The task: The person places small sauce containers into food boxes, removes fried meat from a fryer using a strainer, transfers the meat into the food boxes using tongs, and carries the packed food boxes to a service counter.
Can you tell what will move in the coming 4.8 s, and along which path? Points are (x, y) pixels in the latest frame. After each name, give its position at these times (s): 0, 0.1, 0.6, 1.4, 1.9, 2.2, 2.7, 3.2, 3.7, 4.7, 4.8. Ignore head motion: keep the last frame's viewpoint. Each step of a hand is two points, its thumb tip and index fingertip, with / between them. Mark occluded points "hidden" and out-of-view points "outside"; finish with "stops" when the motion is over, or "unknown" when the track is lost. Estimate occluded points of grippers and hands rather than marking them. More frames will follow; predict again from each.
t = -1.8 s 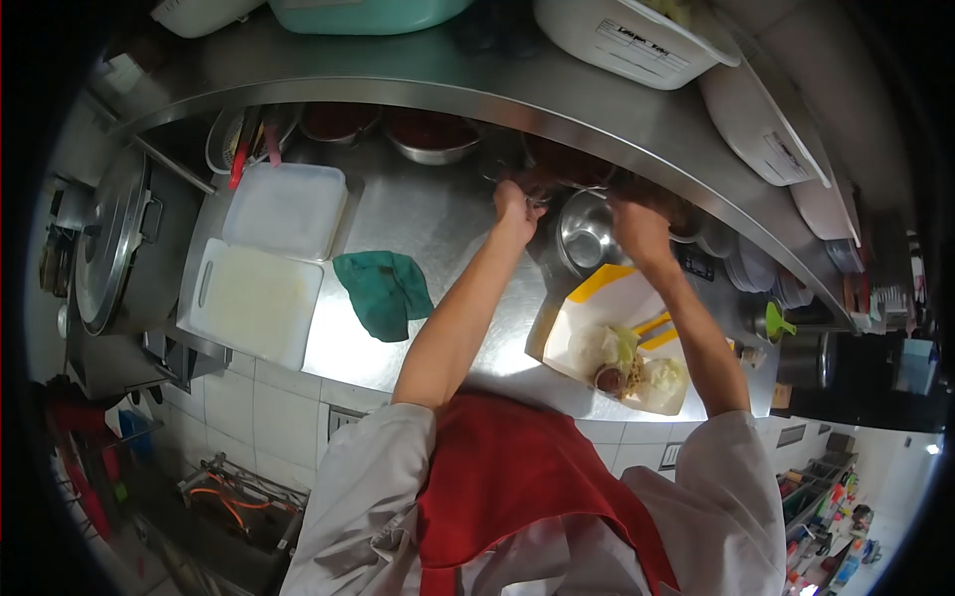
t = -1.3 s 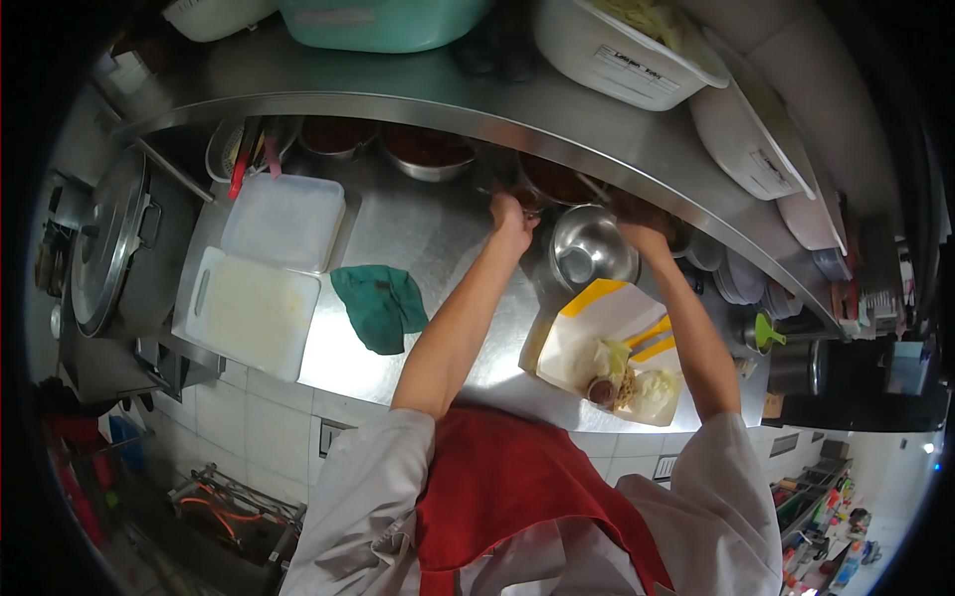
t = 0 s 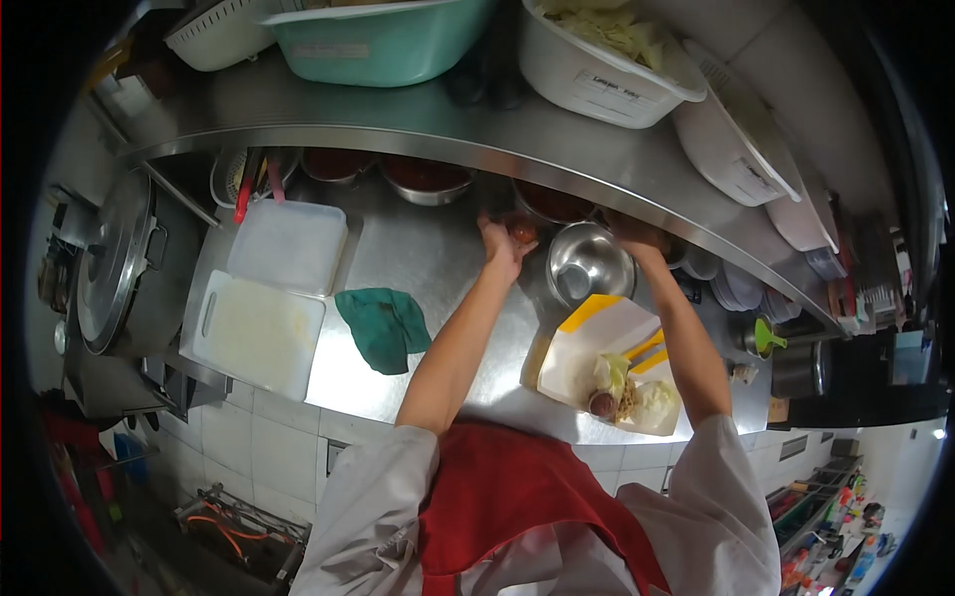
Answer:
small clear sauce cup: (522, 234) (516, 251) (470, 341) (458, 346) (660, 421) (650, 420) (653, 415) hidden hidden hidden hidden
left hand: (479, 209)/(522, 211) (470, 221)/(521, 230) (462, 307)/(486, 331) (478, 355)/(477, 348) (578, 451)/(573, 441) (533, 472)/(532, 469) (479, 510)/(472, 493) (300, 547)/(304, 540) (110, 463)/(113, 462) (57, 312)/(58, 314) (53, 312)/(55, 317)
right hand: (605, 212)/(608, 206) (605, 198)/(607, 194) (492, 329)/(500, 309) (485, 360)/(495, 347) (702, 428)/(697, 428) (692, 428)/(692, 428) (583, 505)/(581, 488) (289, 526)/(288, 516) (129, 408)/(136, 404) (54, 364)/(58, 364) (52, 358)/(54, 360)

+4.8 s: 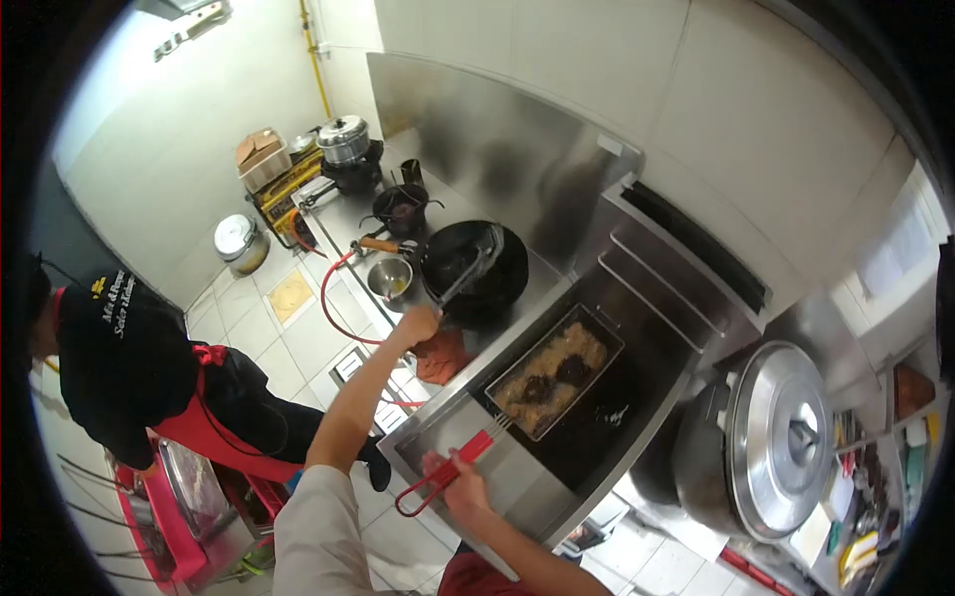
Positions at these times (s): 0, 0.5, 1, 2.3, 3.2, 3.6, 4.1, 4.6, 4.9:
long-handled round mesh strainer: (488, 250) hidden hidden (516, 287) (479, 452) (587, 523) (596, 511) (594, 505) (586, 509)
wire fryer basket with red handle: (555, 372) (549, 385) (584, 410) (518, 414) (540, 417) (541, 354) (573, 352) (576, 338) (563, 336)
batch of fried meat pieces: (552, 377) (569, 403) hidden (516, 474) (588, 518) (621, 431) (613, 426) (589, 452) (584, 479)
left hand: (439, 317)/(431, 327) (473, 324)/(472, 341) (468, 351)/(473, 354) (449, 350)/(457, 357) (441, 558)/(450, 551) outside (505, 595)/(514, 593) (488, 585)/(500, 583) (476, 591)/(488, 590)
right hand: (458, 453)/(451, 453) (515, 497)/(504, 499) outside (546, 591)/outside outside (605, 568)/(607, 559) (594, 552)/(599, 548) (595, 547)/(600, 543) (597, 545)/(600, 538)

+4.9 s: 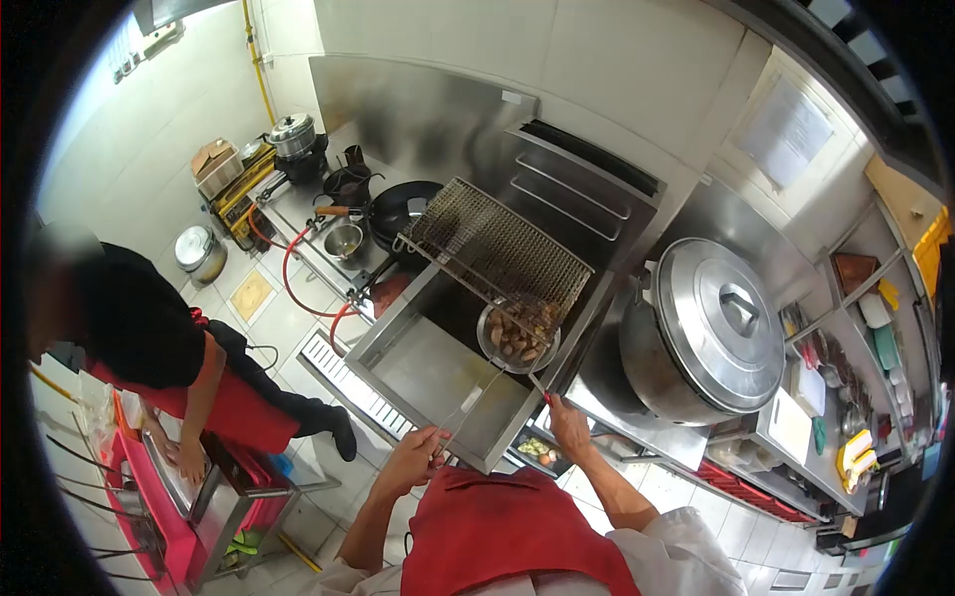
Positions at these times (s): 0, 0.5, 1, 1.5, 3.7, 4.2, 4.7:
long-handled round mesh strainer: (518, 332) (511, 342) (492, 350) (449, 367) hidden hidden (818, 462)
wire fryer basket with red handle: (497, 258) (480, 252) (487, 234) (531, 251) hidden hidden hidden
batch of fried meat pieces: (519, 331) (511, 341) (492, 350) hidden hidden hidden (818, 460)
left hand: (438, 435)/(451, 440) (441, 451)/(454, 452) (433, 464)/(446, 465) (421, 493)/(433, 489) unknown
right hand: (552, 408)/(554, 402) (558, 405)/(557, 397) (539, 409)/(549, 405) (470, 329)/(475, 347) unknown

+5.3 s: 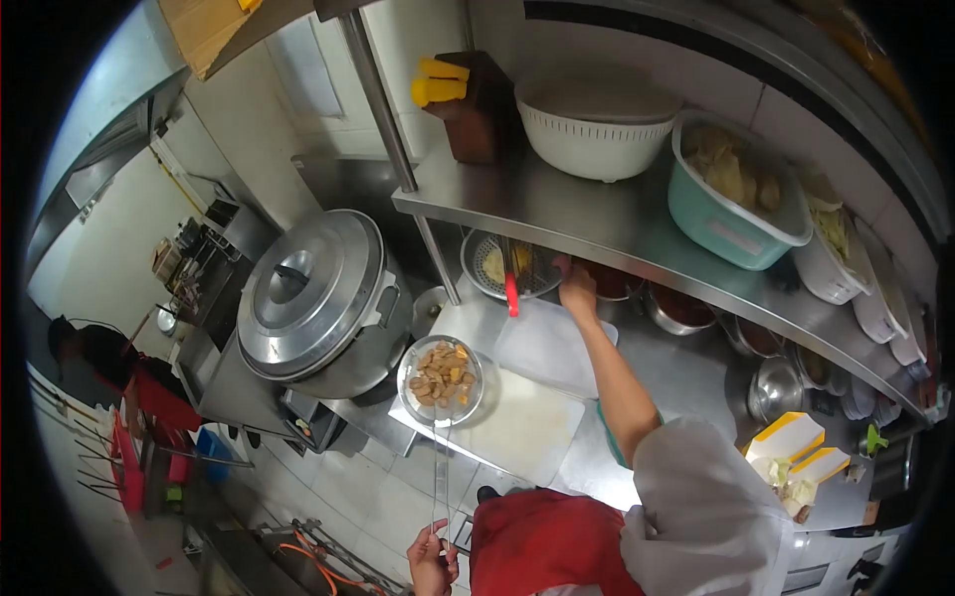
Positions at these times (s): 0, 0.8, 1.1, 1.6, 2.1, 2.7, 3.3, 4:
long-handled round mesh strainer: (442, 380) (400, 385) (386, 388) (387, 370) (399, 346) (479, 275) (497, 250) (504, 255)
batch of fried meat pieces: (442, 377) (402, 386) (388, 388) (388, 370) (401, 345) (479, 275) (497, 250) (505, 253)
pink-handled knife: (561, 267) (300, 154) (307, 136) (402, 66) stops
metal tongs with red grips: (509, 277) (509, 277) (509, 277) (509, 277) (512, 274) (582, 413) (629, 414) (582, 266)
left hand: (433, 532)/(446, 525) (357, 505)/(372, 502) (341, 500)/(356, 498) (336, 480)/(351, 478) (335, 462)/(351, 462) (397, 381)/(413, 383) (450, 326)/(461, 330) (450, 340)/(463, 343)
right hand: (564, 267)/(565, 263) (301, 143)/(309, 129) (265, 136)/(283, 135) (299, 172)/(309, 175) (514, 295)/(522, 302) (559, 465)/(557, 456) (629, 461)/(625, 462) (592, 277)/(602, 266)

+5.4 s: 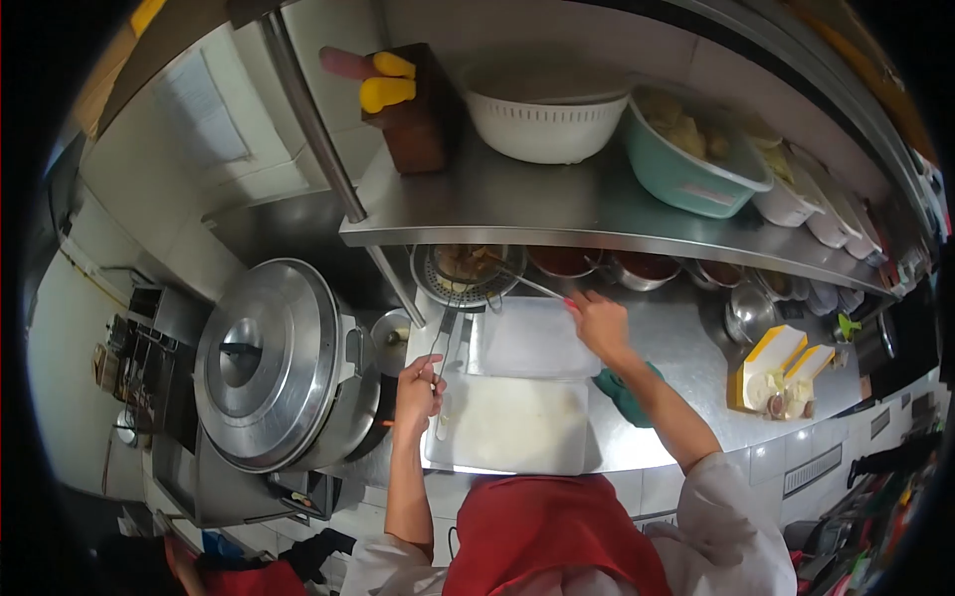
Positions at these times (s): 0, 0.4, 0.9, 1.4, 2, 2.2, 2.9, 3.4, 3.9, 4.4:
long-handled round mesh strainer: (466, 262) (455, 261) (459, 259) (485, 259) (510, 260) (515, 261) (523, 265) (503, 268) (498, 262) (477, 260)
batch of fried meat pieces: (466, 261) (455, 259) (459, 259) (485, 259) (511, 259) (514, 259) (523, 261) (511, 261) (498, 260) (477, 259)
metal tongs with red grips: (537, 286) (553, 288) (552, 274) (677, 354) (789, 412) (779, 407) (819, 430) (830, 419) (589, 270) (538, 259)
left hand: (430, 362)/(442, 359) (417, 359)/(430, 356) (420, 355)/(431, 353) (429, 354)/(440, 349) (464, 355)/(471, 351) (473, 357)/(480, 352) (486, 359)/(491, 352) (470, 359)/(474, 350) (476, 365)/(483, 361) (465, 365)/(472, 359)
right hand: (571, 307)/(577, 298) (581, 305)/(587, 297) (576, 294)/(582, 287) (702, 393)/(698, 390) (802, 439)/(803, 438) (796, 434)/(796, 432) (833, 447)/(833, 450) (846, 437)/(842, 444) (626, 288)/(628, 278) (555, 266)/(558, 260)

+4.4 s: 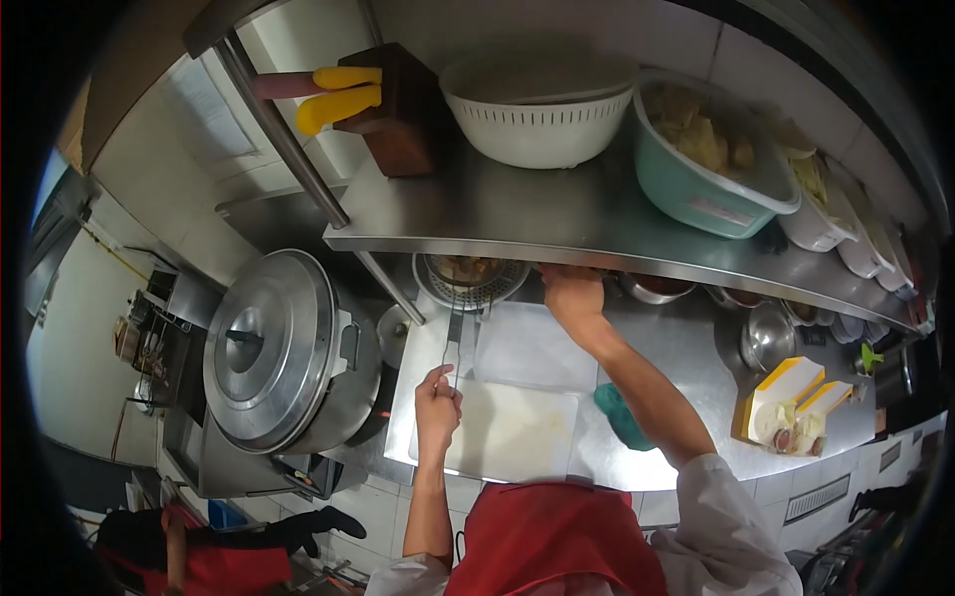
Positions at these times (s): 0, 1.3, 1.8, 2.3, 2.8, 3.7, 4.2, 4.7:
long-handled round mesh strainer: (466, 268) (485, 269) (485, 267) (482, 272) (463, 269) stops
batch of fried meat pieces: (466, 267) (485, 269) (484, 266) (481, 270) (463, 269) stops
metal tongs with red grips: (534, 268) (754, 390) (821, 472) (839, 456) (551, 273) hidden hidden (577, 273)
left hand: (445, 376)/(454, 369) (431, 381)/(441, 369) (423, 369)/(431, 360) (425, 372)/(433, 363) (431, 377)/(441, 371) (430, 377)/(437, 370) (424, 379)/(434, 374) (426, 391)/(433, 375)
right hand: (549, 277)/(554, 271) (770, 440)/(770, 436) (825, 496)/(826, 503) (842, 484)/(838, 495) (577, 283)/(586, 275) (536, 236)/(535, 225) (562, 243)/(564, 232) (594, 286)/(611, 282)

